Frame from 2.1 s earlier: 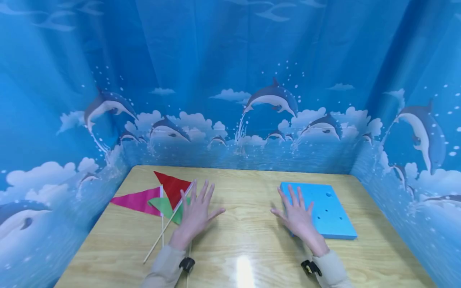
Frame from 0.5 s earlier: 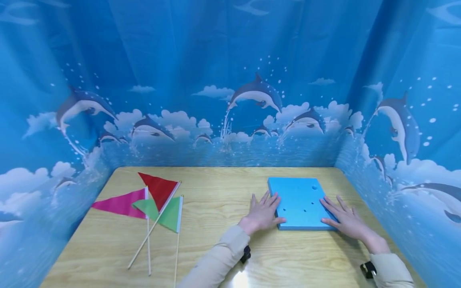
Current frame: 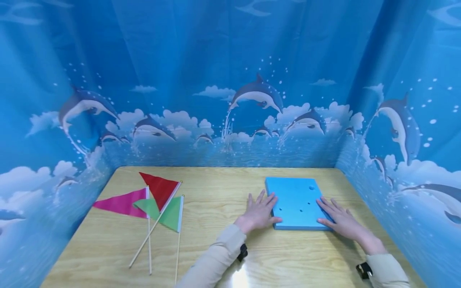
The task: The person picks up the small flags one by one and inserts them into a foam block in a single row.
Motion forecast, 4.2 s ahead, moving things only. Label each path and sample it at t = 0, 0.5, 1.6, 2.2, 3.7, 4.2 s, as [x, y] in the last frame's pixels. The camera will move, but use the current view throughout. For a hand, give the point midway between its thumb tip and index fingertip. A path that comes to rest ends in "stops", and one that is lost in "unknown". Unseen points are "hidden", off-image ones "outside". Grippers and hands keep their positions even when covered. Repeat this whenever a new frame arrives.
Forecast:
blue foam block: [297, 204] [288, 203] [265, 204] hidden [238, 210] [238, 210]
right hand: [317, 211] [307, 210] [285, 212] unknown

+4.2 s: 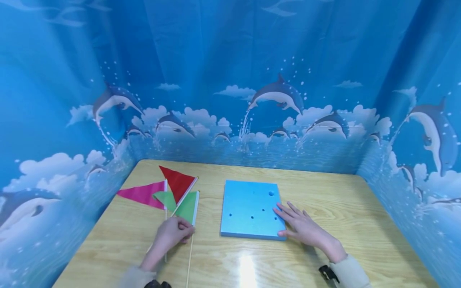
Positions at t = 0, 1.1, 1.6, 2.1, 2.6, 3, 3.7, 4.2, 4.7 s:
green flag: [188, 211] [196, 202] [197, 197] [204, 179] [217, 162] [231, 156] [262, 156] [273, 162] [276, 164]
left hand: [191, 230] [192, 228] [197, 220] [204, 199] [221, 184] [236, 178] [271, 177] [278, 183] [281, 186]

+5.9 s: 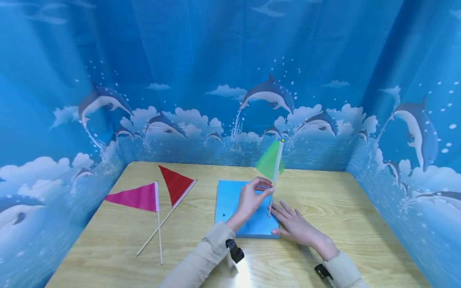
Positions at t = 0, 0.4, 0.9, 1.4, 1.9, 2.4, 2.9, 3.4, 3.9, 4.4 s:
red flag: [176, 189] [176, 189] [176, 189] [176, 189] [175, 189] [176, 187] [182, 179] [189, 165] [209, 155] [231, 156]
left hand: [272, 186] [243, 177] [197, 175] [172, 195] [169, 215] [170, 211] [180, 200] [194, 186] [217, 178] [239, 178]

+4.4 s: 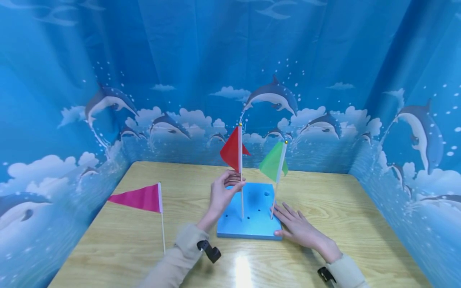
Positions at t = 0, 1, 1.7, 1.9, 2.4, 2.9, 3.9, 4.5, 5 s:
red flag: [235, 157] [247, 165] stops
pink flag: [146, 199] [146, 199] [146, 199] [146, 199] [146, 199] [146, 199] [154, 196] [166, 193] [177, 177]
left hand: [243, 178] [253, 188] [252, 189] [245, 186] [210, 182] [175, 186] [163, 218] [162, 216] [174, 197]

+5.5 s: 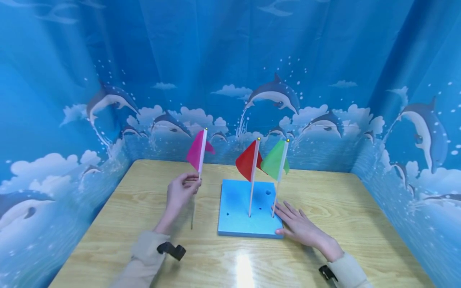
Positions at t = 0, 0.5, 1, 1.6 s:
pink flag: [198, 157] [215, 151] [222, 155] [225, 163]
left hand: [199, 179] [221, 173] [227, 177] [230, 184]

